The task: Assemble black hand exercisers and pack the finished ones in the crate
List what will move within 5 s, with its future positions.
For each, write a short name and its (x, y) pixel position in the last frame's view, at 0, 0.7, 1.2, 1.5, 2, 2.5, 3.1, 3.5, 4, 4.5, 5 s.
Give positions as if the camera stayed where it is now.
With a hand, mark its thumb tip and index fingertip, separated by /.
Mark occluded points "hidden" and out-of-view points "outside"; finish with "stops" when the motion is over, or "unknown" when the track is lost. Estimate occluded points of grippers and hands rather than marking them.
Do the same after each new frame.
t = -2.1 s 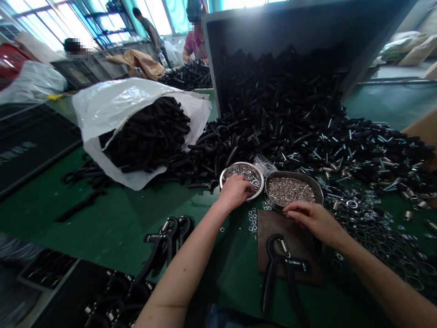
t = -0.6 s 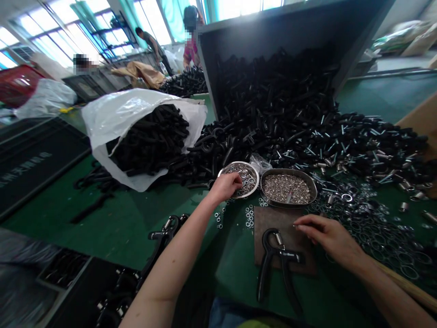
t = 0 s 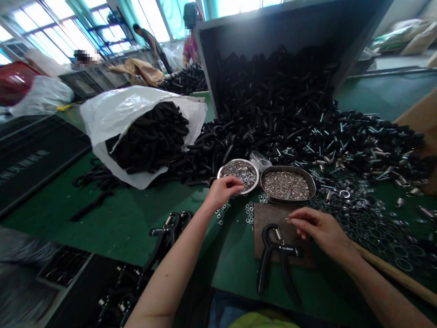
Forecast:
black hand exerciser: (275, 250) (273, 247) (276, 251) (278, 250) (277, 249) (277, 242) stops
wooden-handled hammer: (386, 267) (386, 267) (396, 277) (408, 281) (390, 322) (416, 296) (409, 288) stops
left hand: (244, 188)/(242, 186) (271, 239)/(268, 243) (278, 245)/(275, 245) (281, 254)/(279, 251) (275, 264)/(272, 239) (275, 257)/(278, 243) (294, 279)/(284, 251) (277, 190)/(276, 187) (279, 181)/(279, 182) (272, 198)/(269, 197) (277, 241)/(272, 240)
right hand: (291, 219)/(287, 219) (274, 223)/(276, 228) (335, 240)/(341, 235) (342, 241)/(342, 233) (323, 269)/(305, 248) (338, 244)/(334, 230) (280, 183)/(281, 182) (292, 179)/(286, 178) (296, 211)/(294, 210) (282, 221)/(281, 223) (278, 222)/(279, 222)

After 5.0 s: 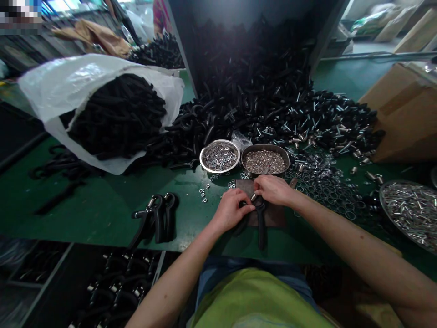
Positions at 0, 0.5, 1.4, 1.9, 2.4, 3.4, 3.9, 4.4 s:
black hand exerciser: (257, 210) (258, 209) (257, 209) (257, 210) (256, 209) (255, 216) (146, 211) (146, 215)
wooden-handled hammer: (341, 222) (341, 222) (341, 222) (352, 229) (326, 231) (321, 251) (326, 225) (329, 210)
left hand: (254, 207)/(250, 207) (258, 209)/(256, 208) (257, 209)/(254, 201) (245, 223)/(255, 206) (246, 222)/(255, 207) (248, 222)/(246, 218) (149, 217)/(147, 218) (189, 160)/(188, 158)
right hand: (256, 193)/(257, 193) (259, 191)/(258, 192) (271, 195)/(266, 188) (321, 207)/(318, 198) (303, 207)/(293, 186) (298, 230)/(285, 210) unknown

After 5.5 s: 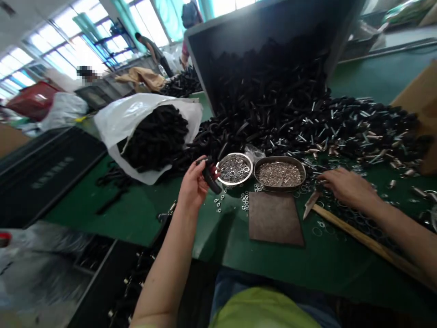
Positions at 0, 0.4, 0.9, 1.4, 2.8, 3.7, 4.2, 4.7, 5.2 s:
black slotted exerciser handle: (210, 178) (218, 200) (233, 215) (246, 245) (268, 252) (269, 246) (250, 232) (256, 237) (255, 247)
steel coil spring: hidden (302, 204) (278, 240) (270, 247) (281, 235) (285, 229) (250, 216) (251, 213) (249, 221)
black adjusting knob with screw: hidden hidden hidden hidden hidden hidden (313, 151) (263, 229) (270, 240)
left hand: (205, 162)/(204, 158) (217, 204)/(219, 200) (247, 222)/(246, 214) (265, 252)/(262, 245) (277, 240)/(281, 251) (280, 233)/(282, 246) (247, 207)/(252, 217) (257, 220)/(259, 224) (257, 231)/(261, 232)
right hand: (325, 182)/(319, 179) (302, 206)/(301, 201) (278, 246)/(275, 238) (272, 244)/(271, 238) (311, 241)/(308, 241) (307, 170)/(301, 170) (311, 158)/(306, 152) (272, 233)/(264, 229) (274, 239)/(265, 229)

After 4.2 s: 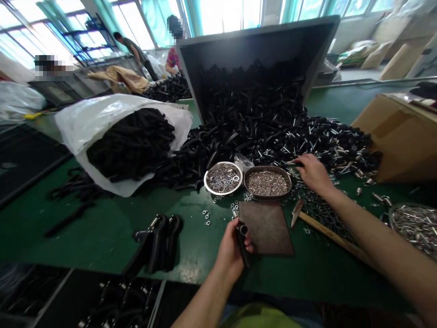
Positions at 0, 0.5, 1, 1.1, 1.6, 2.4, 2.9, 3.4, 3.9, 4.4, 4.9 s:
black slotted exerciser handle: (243, 246) (251, 251) (251, 263) (250, 265) (248, 240) (252, 233) stops
steel coil spring: (243, 229) (245, 226) (244, 235) (244, 235) (251, 227) (260, 219) (258, 217) (258, 216) (259, 216) (258, 217) hidden
black adjusting knob with screw: (298, 163) (259, 243) (266, 254) (262, 257) (260, 238) (257, 238) stops
left hand: (239, 219)/(245, 229) (251, 233)/(253, 237) (253, 245)/(256, 246) (253, 245)/(255, 246) (266, 247)/(246, 230) (261, 248)/(253, 225) (259, 246)/(252, 224) (259, 243)/(251, 222) (259, 243)/(250, 221) (257, 243)/(250, 223) (259, 245)/(253, 224)
right hand: (296, 169)/(291, 164) (268, 246)/(260, 242) (270, 253)/(260, 242) (267, 261)/(260, 244) (266, 233)/(262, 241) (227, 170)/(225, 171) (224, 177)/(223, 178) (224, 185)/(221, 188) (220, 183)/(218, 186) (226, 179)/(224, 179) (255, 217)/(255, 222)

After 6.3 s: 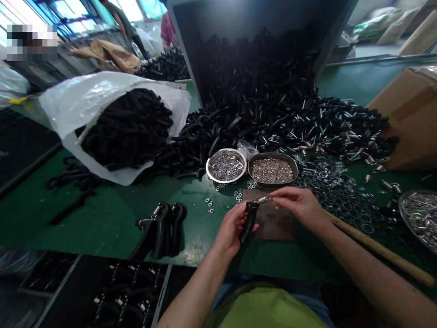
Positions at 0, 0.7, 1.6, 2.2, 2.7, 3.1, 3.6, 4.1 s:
wooden-handled hammer: (362, 239) (362, 239) (368, 235) (349, 252) (365, 236) (353, 232) stops
black slotted exerciser handle: (249, 223) (250, 232) (256, 225) (256, 224) (253, 219) (277, 230) (286, 236) (280, 260)
steel coil spring: (262, 200) (262, 206) (267, 212) (267, 210) (265, 208) (272, 206) (280, 205) (268, 213)
black adjusting knob with screw: hidden hidden (263, 230) (263, 227) (263, 220) (270, 224) (282, 229) (298, 235)
black hooked exerciser handle: hidden hidden hidden hidden hidden hidden (214, 124) (252, 234)
left hand: (246, 204)/(250, 202) (256, 216)/(259, 208) (266, 239)/(258, 215) (267, 238)/(258, 216) (269, 229)/(253, 211) (249, 185)/(249, 175) (217, 139)/(212, 130) (283, 254)/(264, 227)
right hand: (273, 199)/(269, 195) (266, 216)/(264, 216) (329, 217)/(334, 215) (319, 232)/(302, 215) (325, 219)/(323, 205) (281, 212)/(272, 206) (281, 213)/(277, 214) (276, 227)/(271, 232)

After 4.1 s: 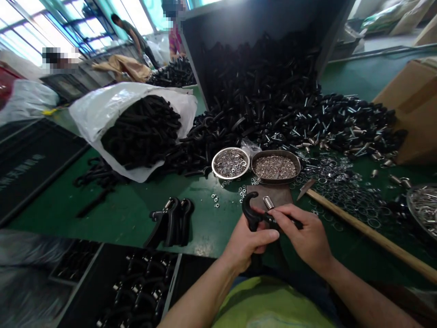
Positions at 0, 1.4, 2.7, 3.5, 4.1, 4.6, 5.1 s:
black slotted exerciser handle: (279, 244) (278, 242) (274, 231) stops
black adjusting knob with screw: (297, 224) hidden (281, 214) stops
left hand: (280, 236)/(264, 216) (278, 235)/(263, 201) (219, 168)/(219, 166) (220, 151)/(222, 151) (229, 148)/(230, 149) (242, 181)/(242, 187) (256, 212)/(253, 212)
right hand: (274, 213)/(270, 218) (264, 213)/(268, 220) (258, 169)/(258, 169) (281, 195)/(280, 198) (279, 195)/(279, 197) (276, 194)/(274, 197) (265, 193)/(266, 195)

